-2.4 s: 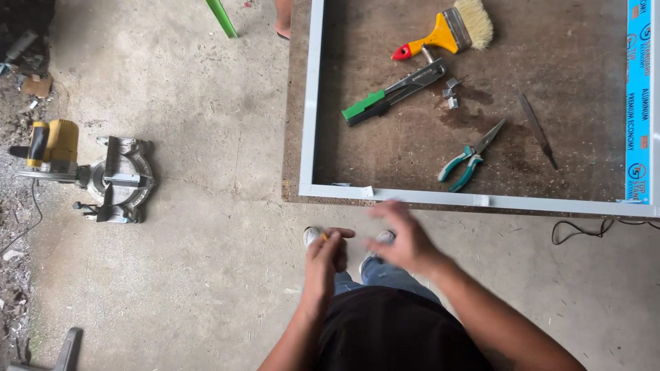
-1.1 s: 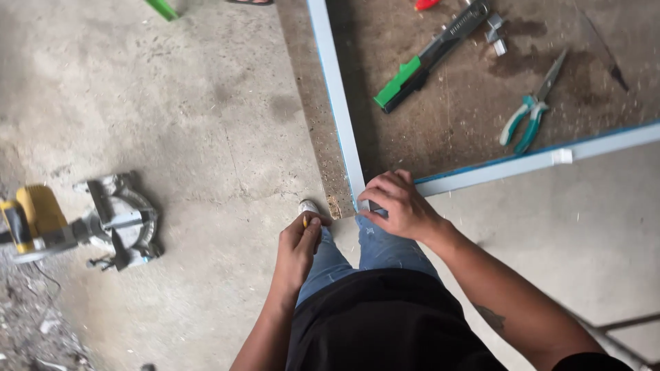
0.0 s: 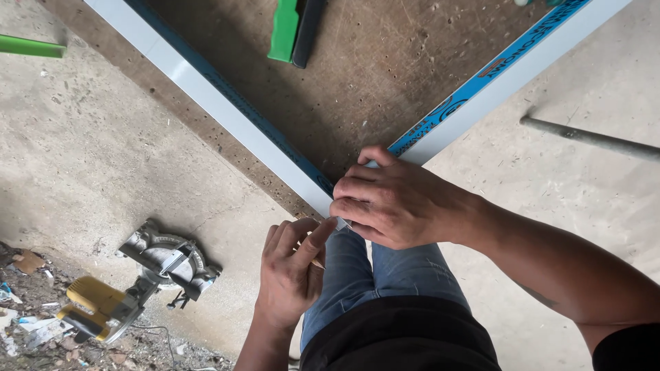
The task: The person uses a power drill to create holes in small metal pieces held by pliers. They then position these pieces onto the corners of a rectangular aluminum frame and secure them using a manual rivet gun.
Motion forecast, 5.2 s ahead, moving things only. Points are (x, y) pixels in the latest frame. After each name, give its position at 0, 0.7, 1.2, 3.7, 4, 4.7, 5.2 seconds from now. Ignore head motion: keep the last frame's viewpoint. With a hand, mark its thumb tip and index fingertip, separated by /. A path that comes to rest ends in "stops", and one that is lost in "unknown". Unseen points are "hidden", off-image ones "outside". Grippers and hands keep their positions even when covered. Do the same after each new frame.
short yellow pencil: (306, 254) (248, 261) (202, 267) hidden hidden (293, 274) (300, 267)
left hand: (316, 244)/(334, 223) (271, 267)/(280, 235) (216, 272)/(204, 234) unknown
right hand: (346, 215)/(344, 214) (345, 211)/(346, 213) (344, 209)/(345, 211) (345, 195)/(355, 208) (344, 194)/(357, 208) (347, 201)/(349, 207) (346, 203)/(352, 208)

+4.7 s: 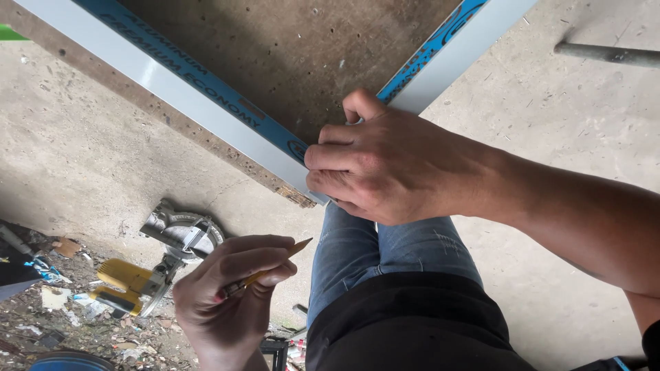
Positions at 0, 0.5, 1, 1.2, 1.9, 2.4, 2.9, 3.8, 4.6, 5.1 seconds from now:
short yellow pencil: (263, 270) (274, 259) (294, 241) (294, 243) (300, 249) (306, 258) (316, 259) (286, 257) (298, 249) (308, 252)
left hand: (290, 260)/(287, 262) (296, 248)/(299, 249) (308, 233)/(315, 232) (310, 226)/(318, 226) (314, 216)/(329, 219) (305, 223)/(330, 220) (290, 234)/(334, 216) (304, 215)/(316, 222) (285, 213)/(316, 214) (286, 227)/(323, 210)

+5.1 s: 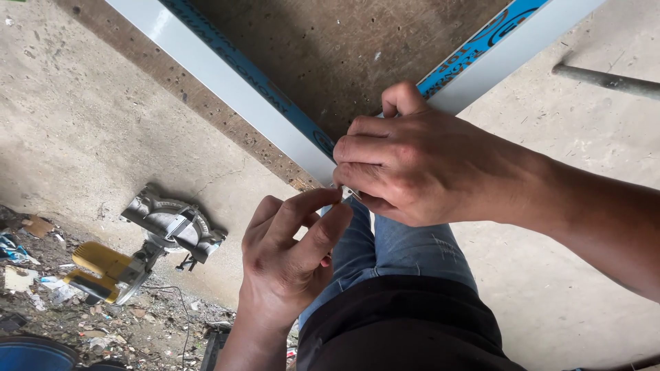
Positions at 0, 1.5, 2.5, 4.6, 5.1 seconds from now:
short yellow pencil: (327, 255) (278, 269) (267, 312) outside outside
small metal angle bracket: (346, 193) (345, 191) (383, 133) outside outside
left hand: (303, 227)/(347, 213) (286, 251)/(302, 260) (277, 300)/(284, 309) (189, 155)/(167, 143) (112, 185)/(117, 159)
right hand: (353, 178)/(359, 174) (357, 183)/(352, 180) (384, 132)/(379, 120) unknown

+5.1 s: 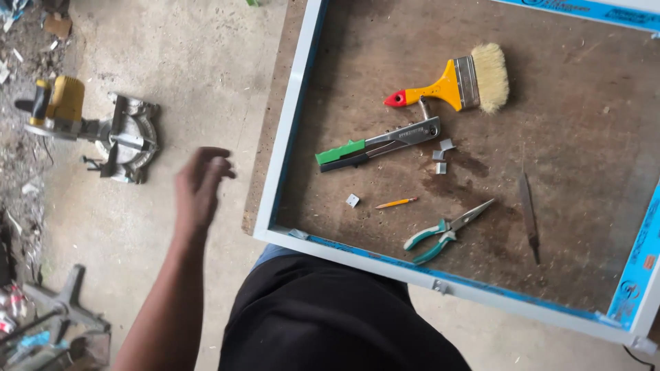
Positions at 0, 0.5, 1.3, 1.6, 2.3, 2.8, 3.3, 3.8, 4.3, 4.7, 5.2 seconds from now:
dark teal power drill: hidden outside (317, 369) (285, 348) (269, 339) (266, 334) (261, 324) (261, 308) (264, 308) (260, 302) (267, 306)
rectangular aluminum frame: (279, 160) (292, 143) (313, 152) (313, 156) stops
left hand: (223, 158)/(228, 151) (291, 189)/(282, 162) (287, 243)/(307, 216) (289, 245)/(308, 216) (291, 247)/(309, 220) (289, 247)/(308, 219) (292, 246)/(306, 210) (295, 247)/(308, 213) (290, 235)/(308, 213) stops

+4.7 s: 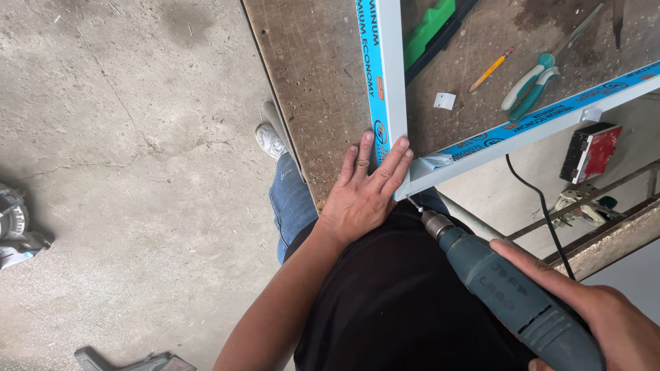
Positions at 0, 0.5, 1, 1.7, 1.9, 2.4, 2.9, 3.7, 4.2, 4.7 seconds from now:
dark teal power drill: (510, 295) (515, 291) (509, 295) (496, 283) (501, 284) (583, 311) (534, 282) (550, 280) (545, 286) (527, 287)
left hand: (390, 189)/(411, 154) (392, 188)/(411, 153) (391, 189)/(410, 153) (394, 191)/(409, 153) (394, 191)/(409, 153) (405, 192)/(407, 149) (420, 204)/(406, 148) (513, 203)/(561, 233) (425, 219)/(407, 179) (419, 199)/(407, 155)
right hand: (510, 352)/(492, 231) (515, 350)/(495, 231) (512, 349)/(494, 234) (519, 343)/(478, 234) (519, 335)/(480, 228) outside/(566, 254) (557, 342)/(517, 232) (577, 324)/(554, 246) (568, 317)/(546, 239) (533, 329)/(516, 232)

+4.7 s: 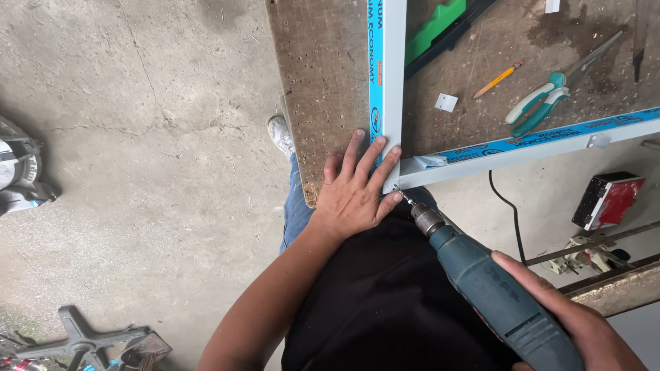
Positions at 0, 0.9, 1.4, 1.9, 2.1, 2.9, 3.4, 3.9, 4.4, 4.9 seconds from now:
dark teal power drill: (495, 297) (491, 293) (489, 292) (481, 289) (481, 288) (477, 293) (475, 295) (476, 293) (466, 283) (500, 256)
right hand: (493, 339)/(494, 242) (496, 348)/(490, 245) (509, 352)/(488, 243) (492, 342)/(468, 222) (489, 341)/(464, 218) (496, 354)/(468, 238) (507, 356)/(469, 243) (498, 352)/(471, 242) (480, 345)/(465, 237) (521, 326)/(488, 211)

